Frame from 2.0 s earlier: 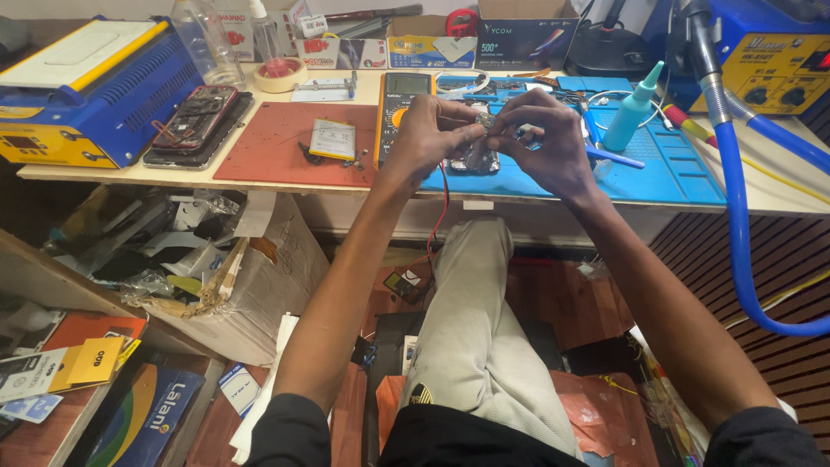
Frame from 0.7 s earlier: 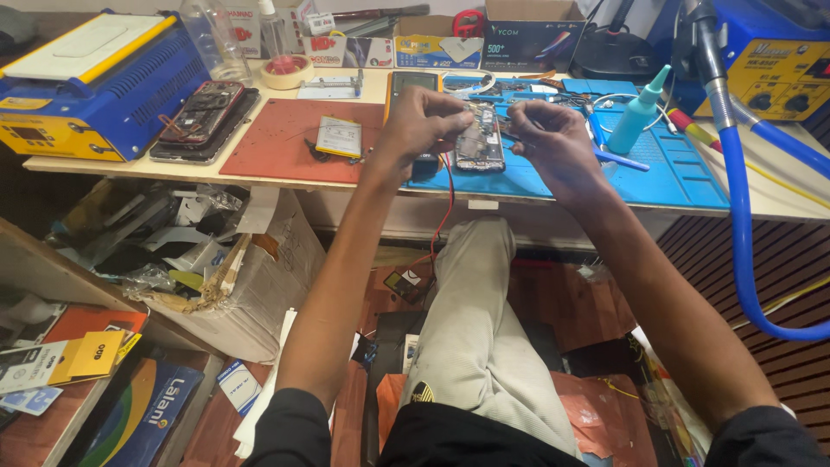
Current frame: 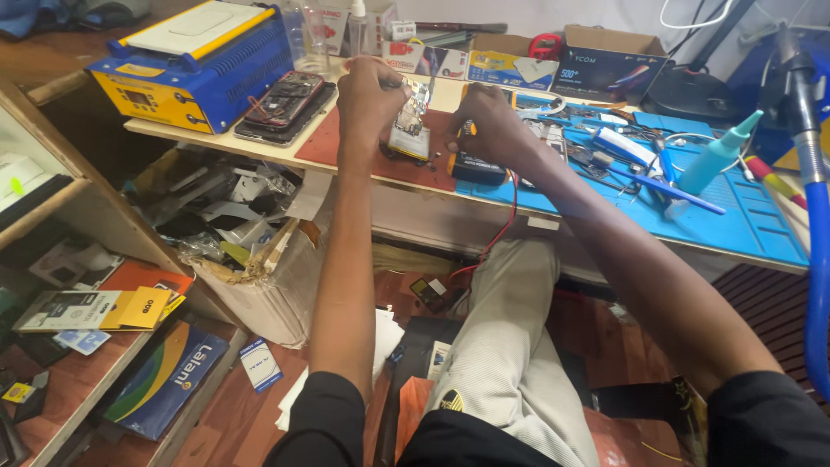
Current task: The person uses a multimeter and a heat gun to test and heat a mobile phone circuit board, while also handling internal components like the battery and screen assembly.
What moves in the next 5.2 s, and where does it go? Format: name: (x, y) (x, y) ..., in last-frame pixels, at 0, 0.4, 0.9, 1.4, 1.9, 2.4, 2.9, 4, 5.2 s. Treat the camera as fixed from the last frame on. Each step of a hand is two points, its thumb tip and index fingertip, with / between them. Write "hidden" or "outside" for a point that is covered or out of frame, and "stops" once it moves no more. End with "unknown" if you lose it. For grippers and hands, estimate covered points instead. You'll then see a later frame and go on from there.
phone circuit board: (412, 106) (411, 110) (486, 116) (576, 133) (578, 139) (577, 148) (575, 142) (570, 145) (429, 93)
left hand: (406, 88)/(392, 81) (404, 96)/(400, 91) (470, 105)/(460, 88) (574, 133)/(574, 122) (574, 142)/(569, 125) (575, 151)/(566, 130) (574, 143)/(568, 127) (568, 145)/(562, 127) (418, 91)/(429, 84)
right hand: (450, 145)/(452, 135) (445, 142)/(441, 136) (514, 130)/(510, 117) (586, 165)/(592, 154) (584, 171)/(588, 155) (580, 176)/(586, 166) (582, 175)/(588, 163) (579, 175)/(583, 166) (455, 140)/(446, 133)

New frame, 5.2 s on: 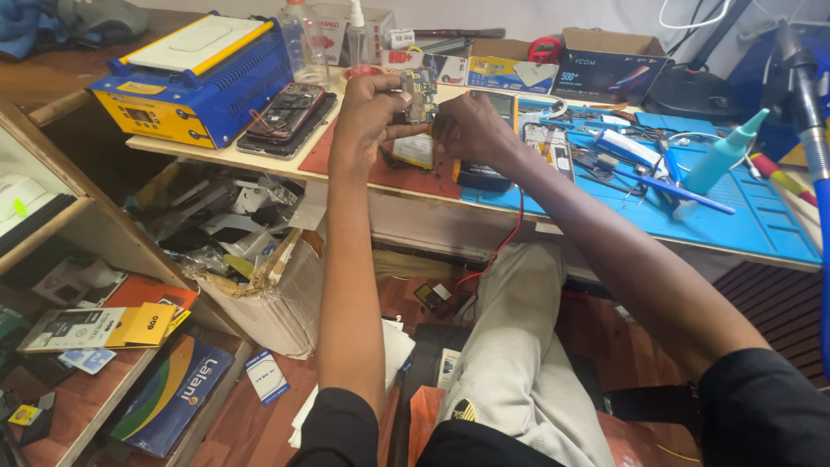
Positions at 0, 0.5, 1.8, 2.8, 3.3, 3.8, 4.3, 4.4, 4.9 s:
phone circuit board: (418, 96) (470, 94) (584, 148) (581, 160) (579, 157) (559, 167) (564, 174) (569, 174) (587, 194)
teal squeeze bottle: (720, 157) (720, 157) (720, 157) (720, 157) (737, 151) (725, 120) (692, 126) (692, 125) (685, 139)
opened phone chassis: (550, 152) (550, 152) (550, 152) (550, 152) (550, 152) (568, 144) (550, 133) stops
left hand: (406, 95)/(417, 87) (450, 95)/(451, 81) (553, 137)/(571, 126) (575, 139)/(595, 146) (556, 125)/(586, 144) (557, 160)/(558, 142) (578, 184)/(567, 143) (580, 187)/(573, 151) (565, 198)/(573, 178)
right hand: (447, 141)/(438, 135) (515, 88)/(494, 100) (619, 140)/(599, 128) (628, 156)/(620, 140) (721, 166)/(740, 144) (717, 126)/(719, 111) (701, 120)/(671, 116) (709, 120)/(673, 120) (697, 131)/(684, 131)

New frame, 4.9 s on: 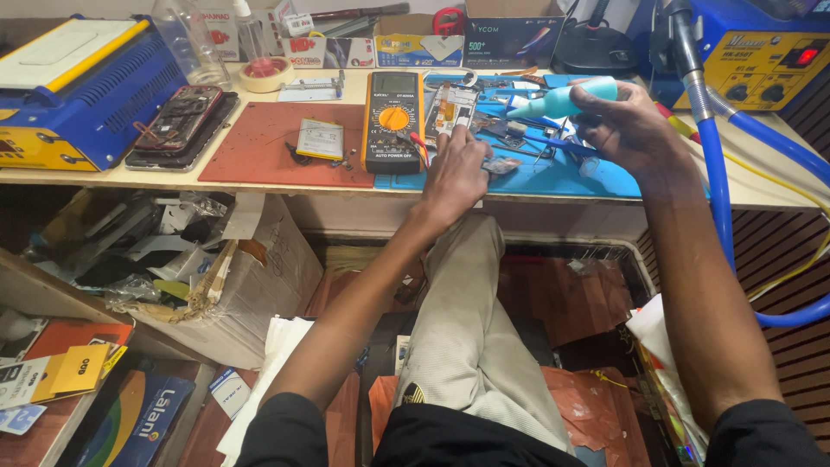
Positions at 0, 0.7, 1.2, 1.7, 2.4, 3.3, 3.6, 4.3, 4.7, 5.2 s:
teal squeeze bottle: (571, 99) (554, 108) (529, 105) (530, 110) (535, 106) (555, 94) (559, 97) (548, 100) (567, 82) (628, 50)
left hand: (481, 172)/(485, 151) (502, 175)/(487, 120) (469, 159)/(472, 133) (473, 169)/(477, 138) stops
right hand: (581, 90)/(572, 91) (565, 90)/(559, 85) (515, 112)/(528, 69) (517, 119)/(531, 75) (519, 114)/(536, 71) (536, 102)/(557, 57) (538, 104)/(559, 60) (531, 105)/(549, 69) (567, 78)/(586, 55) (633, 56)/(652, 67)

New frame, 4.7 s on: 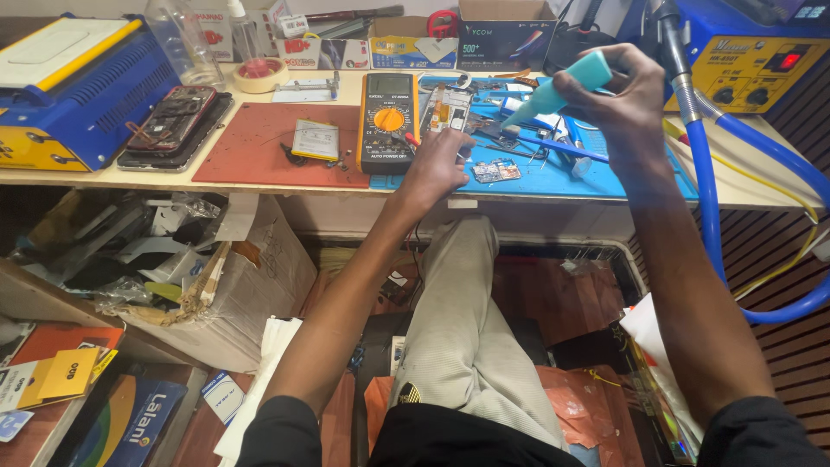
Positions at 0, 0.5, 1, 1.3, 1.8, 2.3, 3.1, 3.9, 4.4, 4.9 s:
teal squeeze bottle: (562, 87) (619, 56) (619, 110) (617, 107) (613, 97) stops
blue toothbrush: (558, 145) (558, 145) (558, 145) (558, 145) (558, 145) (548, 143) (538, 159) (535, 160) (535, 167) (554, 143)
left hand: (466, 171)/(470, 143) (465, 171)/(471, 144) (466, 171)/(473, 144) (466, 169)/(473, 143) (481, 174)/(468, 145) (489, 182)/(461, 165) (471, 175)/(467, 168) (469, 172)/(468, 170) (469, 174)/(466, 170) (497, 182)/(466, 167)
right hand: (559, 83)/(578, 61) (623, 62)/(641, 73) (603, 121)/(629, 97) (599, 120)/(631, 94) (566, 138)/(572, 117) (553, 146)/(542, 132) (552, 162)/(533, 150) (552, 160)/(533, 151) (553, 165)/(532, 155) (564, 171)/(563, 141)

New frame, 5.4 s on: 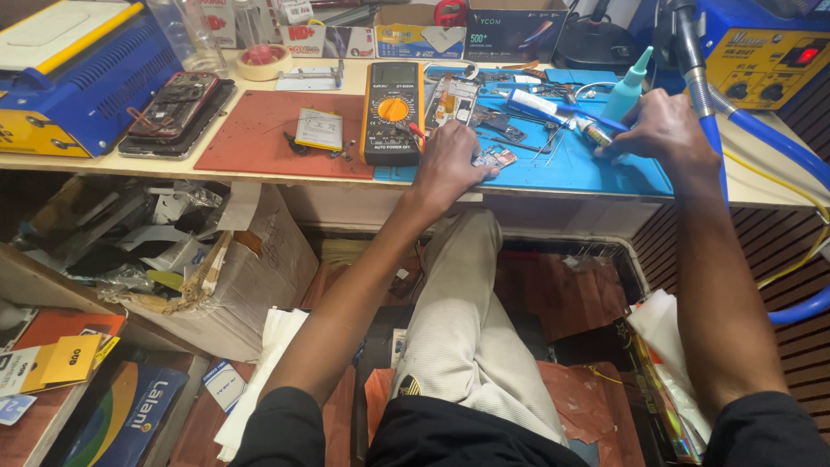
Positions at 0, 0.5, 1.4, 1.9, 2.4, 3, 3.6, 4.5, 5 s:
blue toothbrush: (607, 123) (554, 146) (542, 159) (538, 153) (525, 152) (550, 135) (541, 142) (554, 143) (572, 144)
left hand: (497, 172)/(472, 156) (482, 174)/(476, 144) (463, 163)/(474, 153) (503, 177)/(473, 152) (501, 171)/(473, 125) (502, 173)/(471, 125) (502, 171)/(480, 150) (504, 169)/(472, 154) (502, 170)/(471, 153)
right hand: (604, 156)/(624, 131) (574, 146)/(557, 132) (556, 162)/(538, 151) (551, 160)/(533, 148) (531, 157)/(516, 143) (557, 140)/(548, 126) (553, 146)/(543, 132) (557, 148)/(552, 133) (585, 152)/(573, 140)

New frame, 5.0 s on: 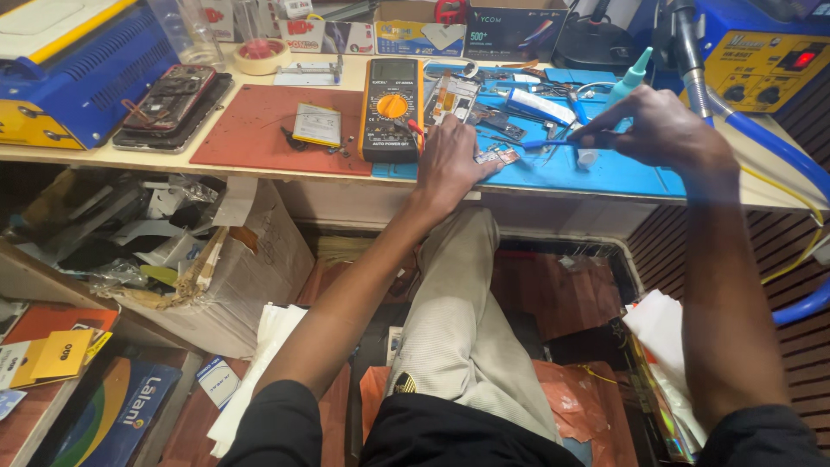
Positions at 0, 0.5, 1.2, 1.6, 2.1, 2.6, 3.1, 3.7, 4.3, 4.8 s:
teal squeeze bottle: (624, 90) (624, 90) (624, 90) (624, 90) (618, 100) (578, 107) (564, 119) (592, 118) (627, 65) (620, 85)
blue toothbrush: (573, 141) (563, 135) (556, 137) stops
left hand: (503, 166)/(471, 149) (502, 170)/(476, 145) (477, 142)/(488, 134) (511, 156)/(487, 141) (504, 164)/(502, 128) (464, 161)/(480, 131) (467, 161)/(479, 135) stops
right hand: (586, 149)/(574, 138) (570, 141)/(562, 125) (593, 98)/(586, 94) (589, 123)/(609, 121) (611, 97)/(652, 69) (565, 126)/(567, 90) (546, 139)/(544, 103) (570, 136)/(574, 96) (626, 69)/(633, 47) (606, 97)/(631, 75)

